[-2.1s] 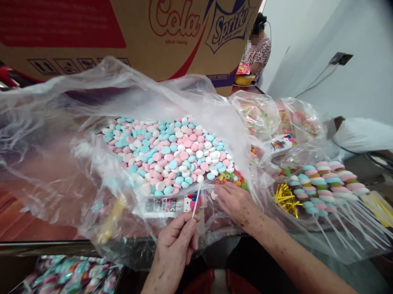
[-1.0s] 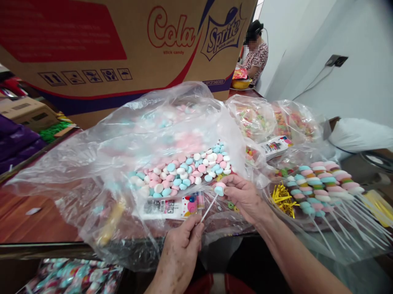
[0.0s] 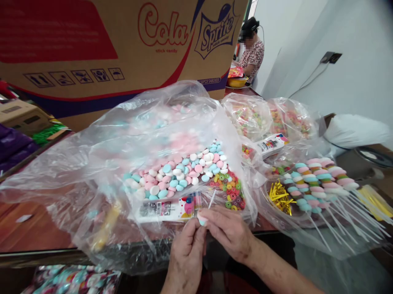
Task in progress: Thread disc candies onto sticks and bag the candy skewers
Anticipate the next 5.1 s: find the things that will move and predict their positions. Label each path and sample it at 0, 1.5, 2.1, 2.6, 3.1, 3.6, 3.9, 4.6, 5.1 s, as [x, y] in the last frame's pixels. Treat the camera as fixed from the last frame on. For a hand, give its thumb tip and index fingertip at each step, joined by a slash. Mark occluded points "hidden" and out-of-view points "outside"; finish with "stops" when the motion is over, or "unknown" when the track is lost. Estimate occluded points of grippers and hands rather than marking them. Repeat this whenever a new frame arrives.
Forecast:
white candy stick: [207, 212] [196, 209] [208, 212] [207, 212] [196, 211] [188, 212] [184, 211] [185, 211] [187, 213]
blue disc candy: [202, 222] [193, 216] [205, 219] [204, 217] [193, 222] [185, 224] [182, 221] [183, 220] [185, 219]
pink disc candy: [204, 216] [195, 210] [206, 213] [206, 211] [194, 216] [186, 217] [183, 214] stops
green ring candy: hidden hidden [220, 189] [211, 203] [197, 210] [189, 211] [186, 208] [186, 208] [190, 207]
left hand: [204, 226]/[207, 238] [194, 223]/[196, 236] [202, 226]/[204, 238] [204, 225]/[203, 241] [192, 229]/[195, 245] [183, 230]/[189, 240] [182, 228]/[188, 236] [183, 228]/[188, 236] [186, 226]/[190, 233]
right hand: [211, 221]/[199, 211] [226, 197]/[225, 202] [220, 194]/[223, 189] [221, 204]/[210, 202] [207, 177]/[202, 176] [210, 185]/[207, 187] [216, 178]/[213, 180] [207, 190]/[201, 187] [223, 197]/[212, 195]

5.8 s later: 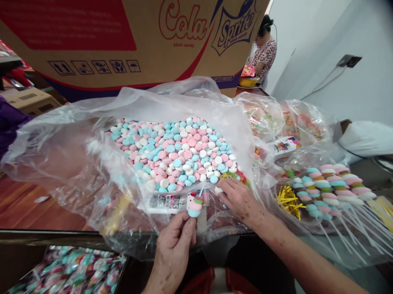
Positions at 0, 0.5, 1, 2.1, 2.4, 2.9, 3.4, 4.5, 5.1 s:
white candy stick: [196, 207] [208, 209] [207, 209] [205, 209] [206, 208] [207, 208] [206, 208] [206, 211] [212, 213]
blue disc candy: [194, 213] [203, 216] [203, 215] [203, 214] [204, 213] [204, 213] [203, 214] [204, 216] [209, 219]
pink disc candy: [195, 207] [206, 210] [206, 209] [204, 209] [206, 207] [206, 207] [205, 208] [206, 211] [211, 213]
green ring candy: [198, 201] [209, 205] [208, 204] [207, 205] [208, 204] [209, 203] [208, 204] [209, 206] [215, 209]
pink disc candy: [217, 190] [223, 185] [217, 188] [209, 200] [211, 199] [211, 199] [210, 199] [211, 202] [218, 205]
white disc candy: [220, 189] [226, 181] [220, 184] [210, 195] [212, 193] [213, 193] [212, 194] [213, 196] [221, 201]
left hand: [194, 219]/[198, 226] [201, 222]/[203, 229] [202, 222]/[204, 231] [205, 217]/[205, 234] [204, 217]/[204, 235] [205, 220]/[204, 238] [204, 220]/[204, 234] [203, 222]/[203, 236] [208, 223]/[209, 234]
right hand: [221, 191]/[215, 191] [225, 183]/[223, 180] [221, 188]/[217, 178] [218, 207]/[205, 193] [244, 194]/[240, 196] [242, 196]/[237, 197] [241, 189]/[237, 191] [233, 195]/[227, 197] [229, 192]/[232, 188]

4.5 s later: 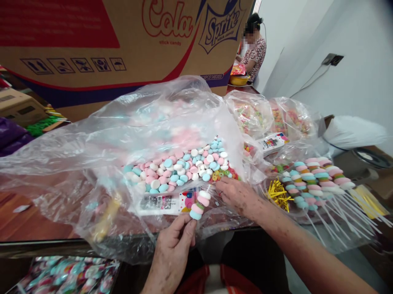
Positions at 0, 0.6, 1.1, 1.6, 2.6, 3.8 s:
white candy stick: [198, 210] [203, 212] [204, 211] [206, 213] [183, 213] [183, 209]
blue disc candy: [195, 216] [200, 218] [201, 215] [204, 218] [181, 218] [181, 214]
pink disc candy: [197, 210] [203, 212] [203, 210] [206, 213] [183, 212] [182, 208]
green ring candy: [200, 205] [206, 208] [206, 206] [210, 209] [186, 208] [186, 203]
pink disc candy: [203, 201] [209, 204] [209, 202] [213, 205] [188, 202] [188, 198]
white disc candy: [204, 195] [212, 199] [211, 197] [215, 201] [189, 196] [189, 192]
orange ring candy: hidden [219, 189] [216, 191] [220, 195] [192, 190] [192, 186]
left hand: [194, 222]/[195, 236] [199, 223]/[201, 233] [198, 221]/[202, 230] [201, 224]/[202, 239] [180, 224]/[183, 237] [181, 220]/[182, 234]
right hand: [224, 193]/[218, 195] [219, 190]/[222, 186] [220, 194]/[217, 192] [221, 196]/[220, 192] [207, 180]/[203, 182] [219, 177]/[211, 175]

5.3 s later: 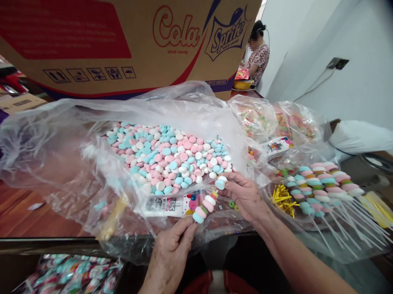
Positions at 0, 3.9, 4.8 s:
clear printed candy wrapper: [172, 204] [176, 205] [179, 224]
left hand: [195, 225]/[198, 231] [174, 201]/[171, 195] [178, 229]/[187, 215]
right hand: [224, 182]/[222, 178] [313, 186]/[308, 167] [229, 218]/[220, 210]

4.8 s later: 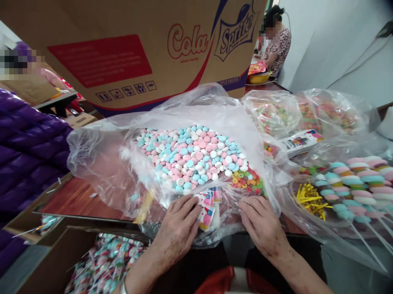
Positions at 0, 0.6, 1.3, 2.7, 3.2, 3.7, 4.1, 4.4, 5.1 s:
clear printed candy wrapper: [198, 216] [200, 213] [203, 209] [244, 218] [257, 215] [244, 213] [235, 212] [228, 218] [228, 220]
assembled pastel candy skewer: hidden hidden hidden hidden hidden outside [370, 180] [289, 198] [283, 209]
left hand: [196, 219]/[204, 208] [201, 205]/[203, 194] [203, 192]/[206, 194] [251, 214]/[247, 221] [253, 210]/[254, 216] unknown
right hand: [244, 212]/[235, 205] [246, 211]/[236, 204] [248, 210]/[239, 200] [269, 200]/[277, 216] [297, 200]/[294, 209] outside/[390, 205] outside [342, 212]/[322, 203] [337, 213]/[315, 203]

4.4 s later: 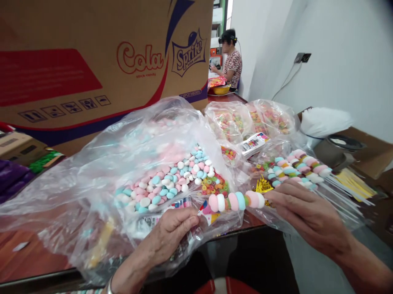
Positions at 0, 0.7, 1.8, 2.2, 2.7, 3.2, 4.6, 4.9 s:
clear printed candy wrapper: [192, 234] [192, 236] [191, 275] [195, 254] [209, 260] [207, 264] [203, 254] [200, 251]
assembled pastel candy skewer: [241, 201] [238, 212] [222, 229] [221, 223] [212, 254] [209, 256] [204, 251] [201, 248]
left hand: [197, 217]/[195, 237] [197, 220]/[192, 240] [223, 256]/[223, 247] [219, 239]/[217, 228] [235, 245]/[229, 239] [220, 210]/[227, 230] [218, 221]/[227, 239] [221, 222]/[217, 241]
right hand: [276, 205]/[262, 200] [274, 206]/[259, 201] [251, 210]/[244, 213] [252, 207]/[253, 217] [235, 222]/[239, 229] [227, 208]/[213, 189] [222, 216]/[218, 225] [233, 220]/[221, 213]

